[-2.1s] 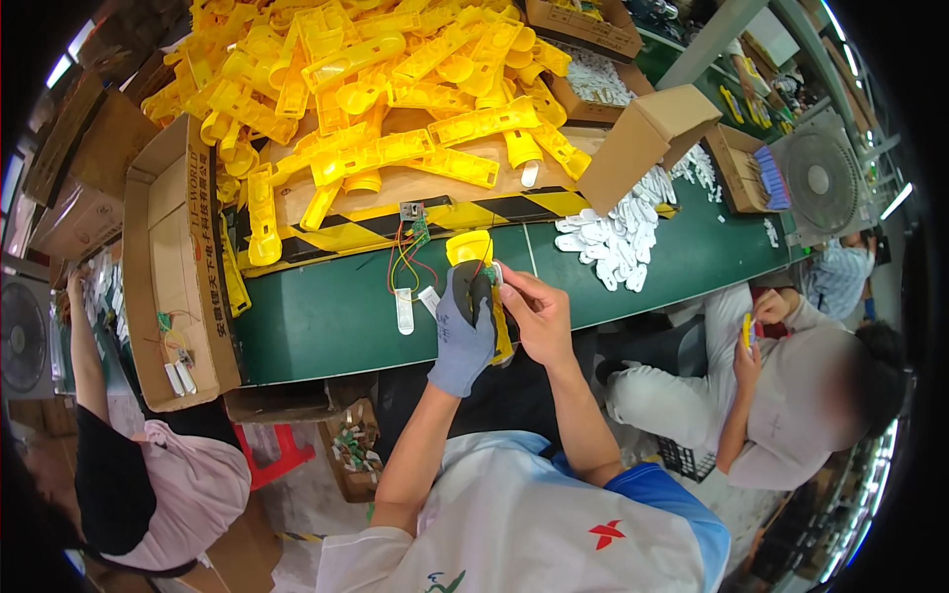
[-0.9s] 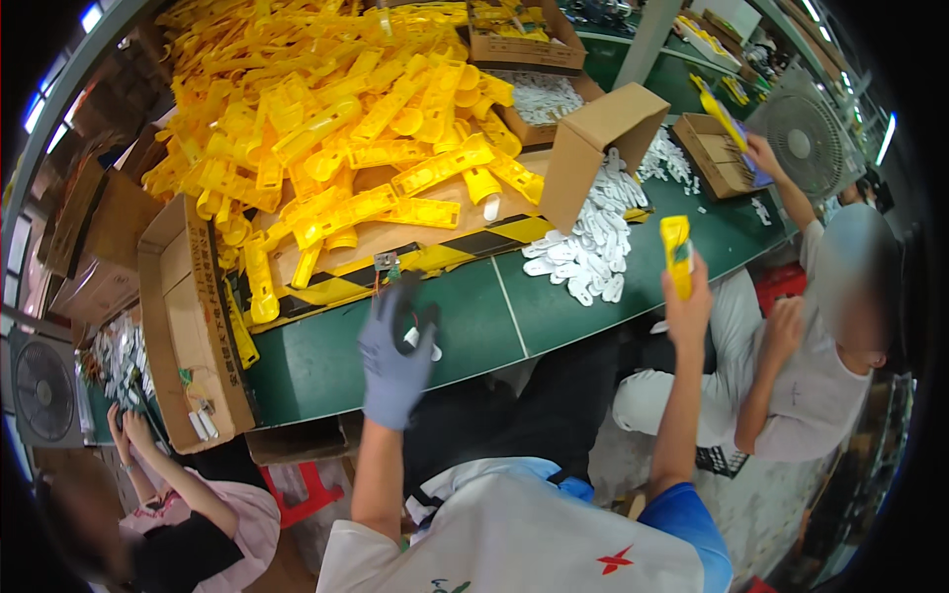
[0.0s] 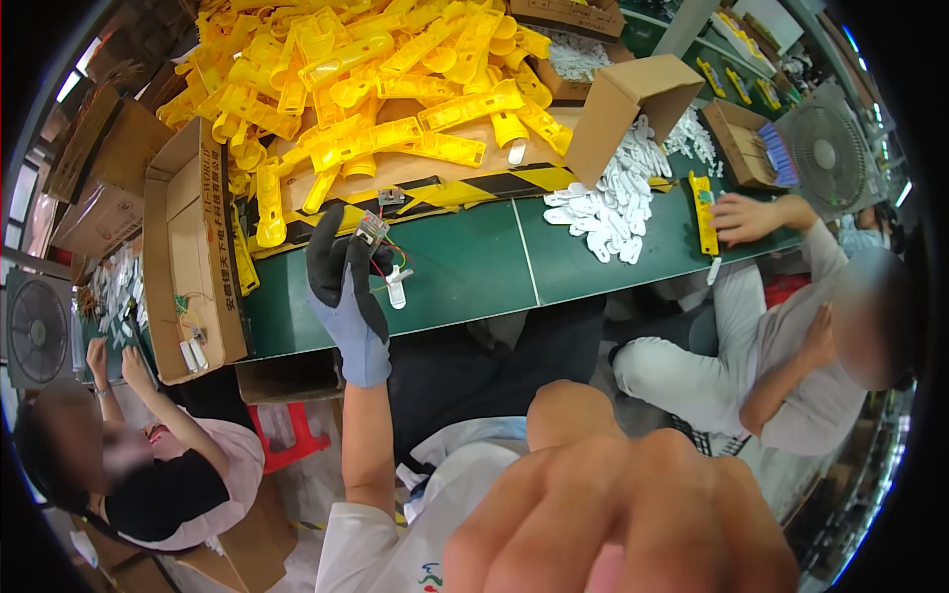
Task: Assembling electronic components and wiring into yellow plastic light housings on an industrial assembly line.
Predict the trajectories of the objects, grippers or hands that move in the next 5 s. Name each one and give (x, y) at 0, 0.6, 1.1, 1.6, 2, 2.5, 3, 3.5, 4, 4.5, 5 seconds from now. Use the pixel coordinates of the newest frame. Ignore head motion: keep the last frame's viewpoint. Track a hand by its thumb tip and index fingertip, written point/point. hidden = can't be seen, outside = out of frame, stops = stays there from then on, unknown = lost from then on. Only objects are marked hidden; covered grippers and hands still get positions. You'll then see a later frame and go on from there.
yellow plastic housing: (443, 148) (443, 148) (443, 148) (443, 148) (443, 148) (467, 147) (512, 189) (458, 219) (476, 237) (482, 232) (485, 230)
green circuit board with wires: (372, 228) (404, 229) (444, 223) (503, 265) (491, 249) (508, 253) (524, 211) (461, 264) (481, 221) (490, 212) (491, 208)
left hand: (351, 238)/(335, 213) (381, 244)/(384, 224) (422, 230)/(428, 223) (481, 266)/(480, 254) (459, 243)/(455, 218) (461, 164)/(477, 141) (484, 231)/(488, 191) (446, 180)/(474, 185) (464, 203)/(486, 211) (472, 193)/(486, 208) (478, 207)/(490, 207)

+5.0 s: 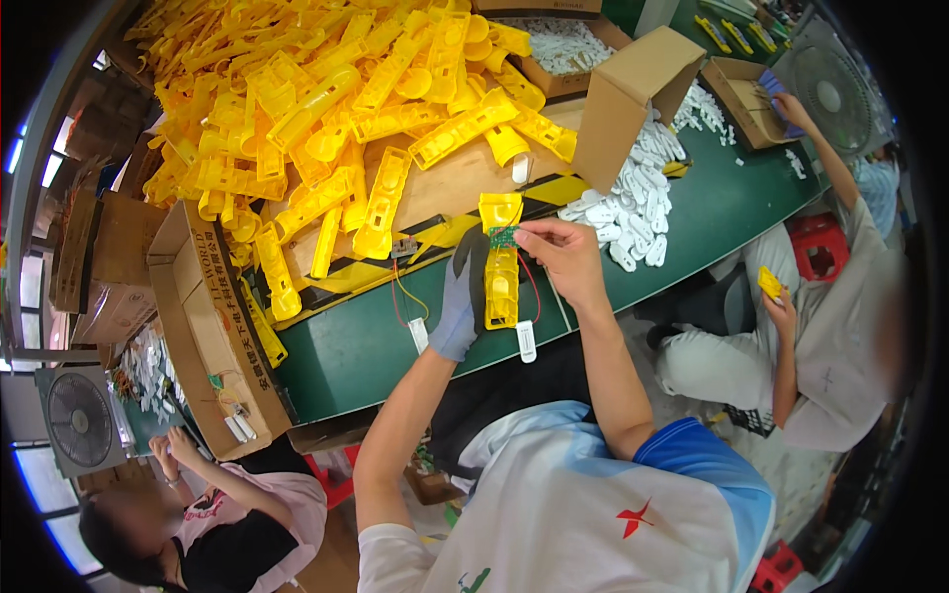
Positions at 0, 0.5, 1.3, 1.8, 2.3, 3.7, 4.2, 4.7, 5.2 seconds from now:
green circuit board with wires: (503, 237) (496, 234) (488, 239) (482, 241) (495, 238) (513, 243) stops
small white plastic piece: hidden hidden hidden (621, 260) (625, 255) (528, 236) (529, 240) stops
left hand: (489, 241)/(501, 236) (487, 242)/(490, 230) (480, 245)/(485, 237) (494, 238)/(489, 232) (471, 233)/(497, 237) (505, 246)/(508, 235) (503, 251)/(484, 216) (502, 251)/(499, 234) (505, 254)/(501, 236)
right hand: (518, 239)/(516, 230) (511, 233)/(512, 231) (503, 240)/(515, 250) (612, 260)/(619, 251) (624, 259)/(630, 255) (524, 238)/(526, 238) (524, 258)/(523, 228) (518, 261)/(516, 230) (522, 261)/(518, 235)

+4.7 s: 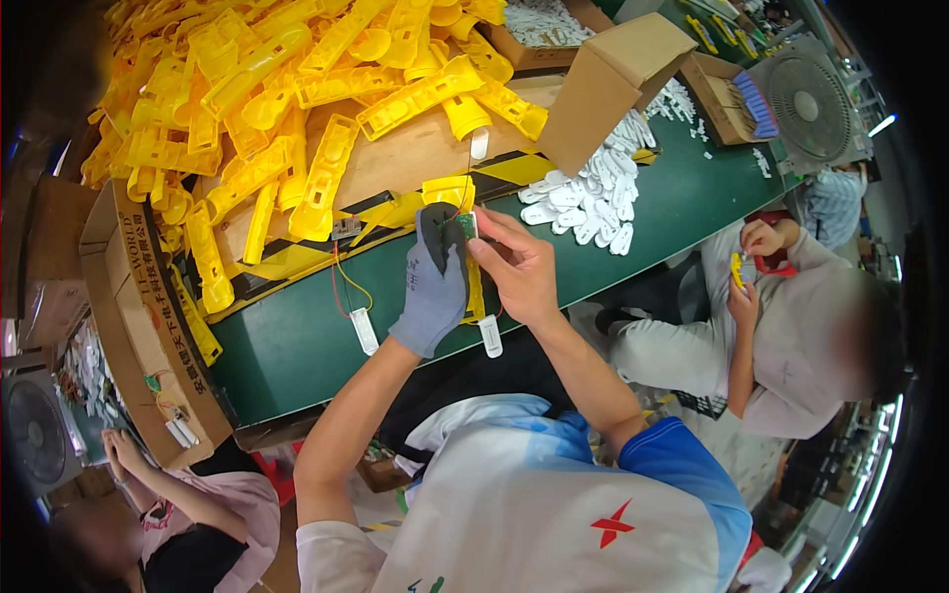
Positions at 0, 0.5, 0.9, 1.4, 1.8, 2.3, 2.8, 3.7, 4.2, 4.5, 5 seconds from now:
yellow plastic housing: (466, 252) (465, 254) (497, 265) (683, 232) (675, 198) (694, 216) hidden hidden hidden hidden hidden
green circuit board with wires: (464, 225) (468, 227) (494, 255) (693, 216) (676, 183) hidden hidden hidden hidden hidden hidden
green circuit board with wires: (346, 228) (346, 228) (346, 228) (346, 228) (343, 290) (398, 290) (429, 292) (378, 397) (405, 351) (425, 338) (461, 294)
left hand: (456, 234)/(453, 216) (459, 238)/(455, 218) (489, 291)/(485, 238) (417, 365)/(380, 327) (383, 403)/(382, 381) (341, 401)/(334, 391) (346, 444)/(347, 439) (372, 410)/(352, 392) (399, 366)/(386, 359) (414, 353)/(403, 333) (334, 245)/(285, 217)
right hand: (473, 246)/(472, 212) (478, 246)/(475, 217) (489, 323)/(511, 242) (680, 230)/(695, 206) (691, 201)/(703, 191) (402, 311)/(393, 286) (454, 293)/(443, 282) (391, 408)/(389, 395) (422, 356)/(414, 343) (443, 341)/(437, 330) (474, 306)/(472, 296)

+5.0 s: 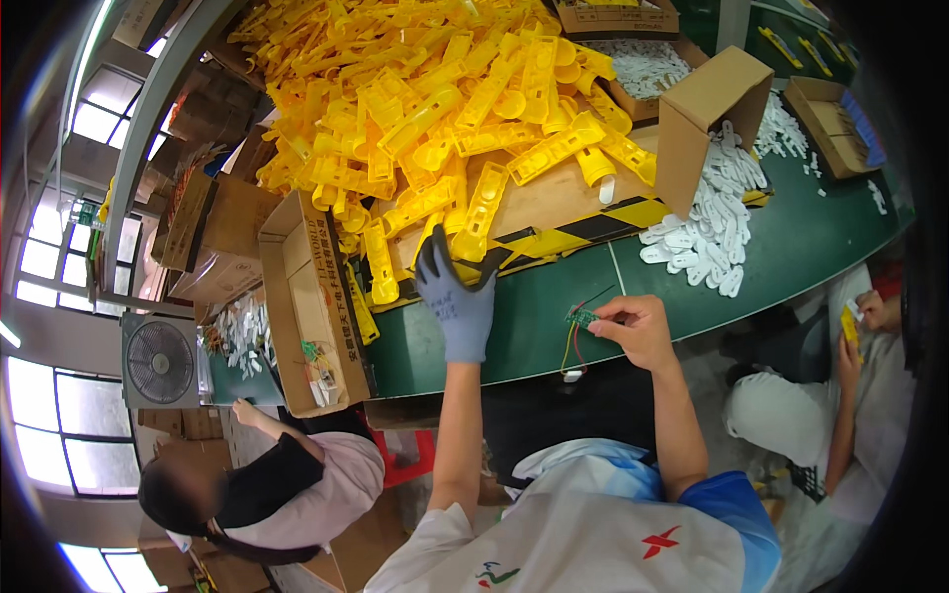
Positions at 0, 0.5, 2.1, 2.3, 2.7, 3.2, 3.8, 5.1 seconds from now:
yellow plastic housing: (482, 209) (488, 223) (566, 287) (563, 289) (563, 289) (566, 284) (567, 290) (555, 285)
green circuit board with wires: (584, 317) (580, 307) (575, 264) (571, 270) (571, 273) (574, 265) (572, 272) (555, 268)
left hand: (486, 265)/(448, 239) (490, 276)/(447, 243) (558, 259)/(571, 256) (546, 251)/(569, 255) (548, 252)/(568, 259) (566, 266)/(570, 255) (565, 273)/(567, 263) (565, 266)/(560, 255)
right hand: (593, 328)/(592, 319) (592, 319)/(591, 310) (584, 270)/(581, 261) (582, 274)/(580, 268) (582, 277)/(581, 272) (583, 270)/(582, 265) (585, 282)/(589, 290) (657, 270)/(659, 256)

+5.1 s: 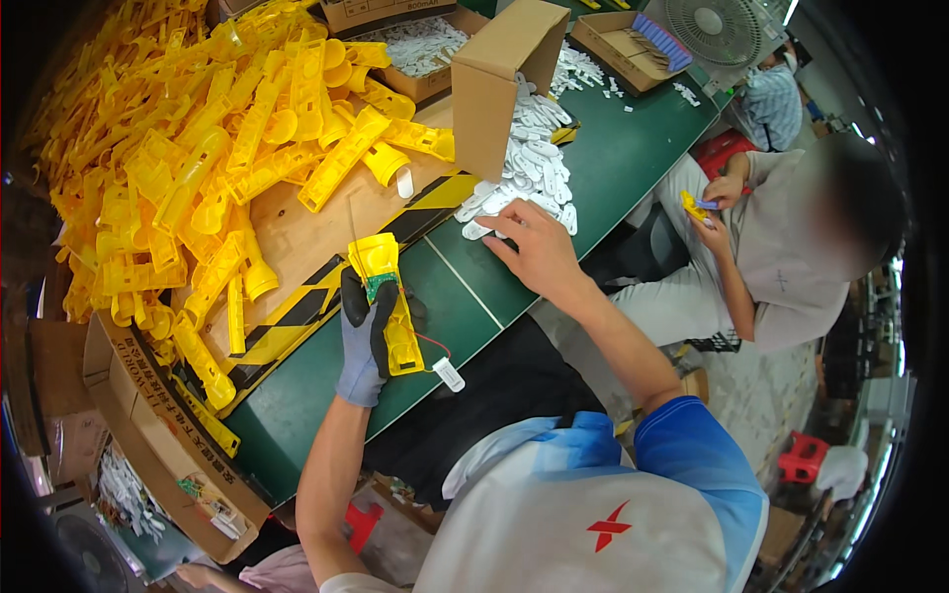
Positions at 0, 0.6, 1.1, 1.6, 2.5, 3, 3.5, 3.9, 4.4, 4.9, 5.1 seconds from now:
yellow plastic housing: (389, 304) (392, 300) (395, 302) (395, 304) (394, 300) (401, 302) (400, 300) (406, 287) (415, 285) stops
green circuit board with wires: (381, 286) (389, 278) (390, 280) (380, 283) (386, 276) (394, 283) (392, 277) (405, 266) (420, 264) stops
small white plastic piece: (477, 228) (425, 277) (425, 280) (420, 285) (429, 281) (419, 289) (421, 266) (417, 269) (427, 258) stops
left hand: (393, 280)/(381, 270) (377, 271)/(385, 261) (383, 274)/(390, 267) (386, 271)/(394, 275) (384, 271)/(392, 267) (390, 278)/(389, 268) (393, 278)/(391, 267) (399, 275)/(389, 250) (403, 274)/(399, 244) (406, 269)/(388, 240) (410, 274)/(391, 242)
right hand: (489, 242)/(486, 228) (425, 276)/(427, 278) (423, 287)/(419, 274) (421, 289)/(421, 279) (426, 289)/(433, 302) (418, 292)/(431, 303) (419, 277)/(435, 297) (418, 280)/(431, 289) (422, 279)/(425, 285) (434, 275)/(442, 281) (435, 279)/(444, 286)

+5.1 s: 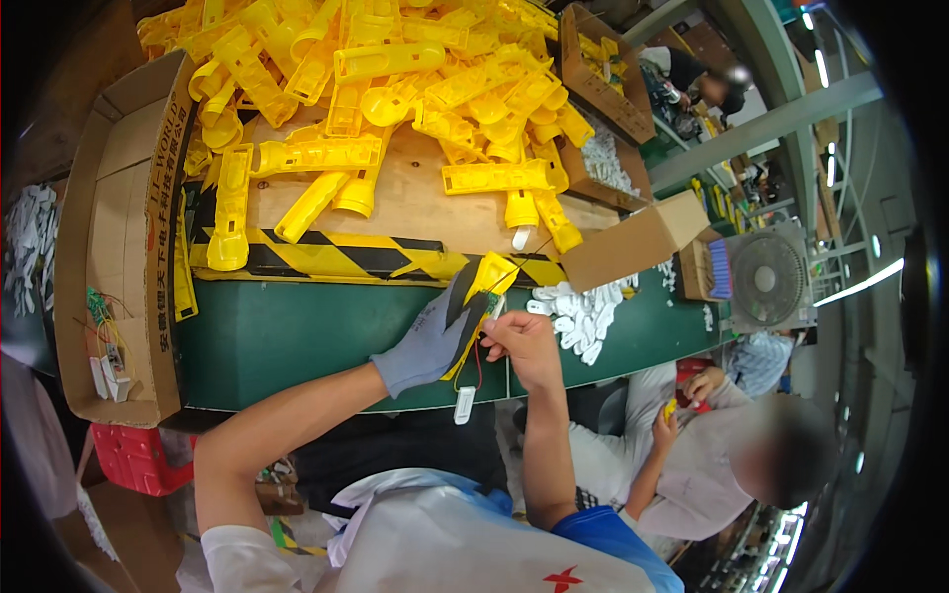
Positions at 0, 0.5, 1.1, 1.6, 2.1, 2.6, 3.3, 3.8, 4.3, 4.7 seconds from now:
yellow plastic housing: (477, 313) (472, 314) (472, 321) (473, 317) (472, 320) (473, 313) (647, 329) (654, 304) (665, 329) hidden
green circuit board with wires: (491, 302) (487, 300) (482, 301) (483, 307) (477, 306) (469, 299) (646, 325) (653, 300) hidden hidden
bunch of wired circuit boards: (105, 341) (105, 341) (105, 341) (105, 341) (105, 341) (105, 341) (105, 341) (107, 325) (86, 322) (257, 201)
left hand: (480, 305)/(475, 268) (472, 303)/(463, 256) (472, 307)/(480, 268) (475, 309)/(473, 286) (469, 309)/(471, 293) (450, 307)/(453, 283) (392, 415)/(390, 368) (122, 301)/(81, 255) (93, 270)/(85, 263) (268, 179)/(255, 137)
right hand: (487, 323)/(487, 332) (476, 320)/(487, 293) (486, 320)/(484, 295) (479, 330)/(486, 293) (478, 329)/(486, 293) (471, 336)/(489, 294) (634, 342)/(651, 332) (650, 315)/(661, 308) (637, 339)/(642, 332) (612, 333)/(616, 324)

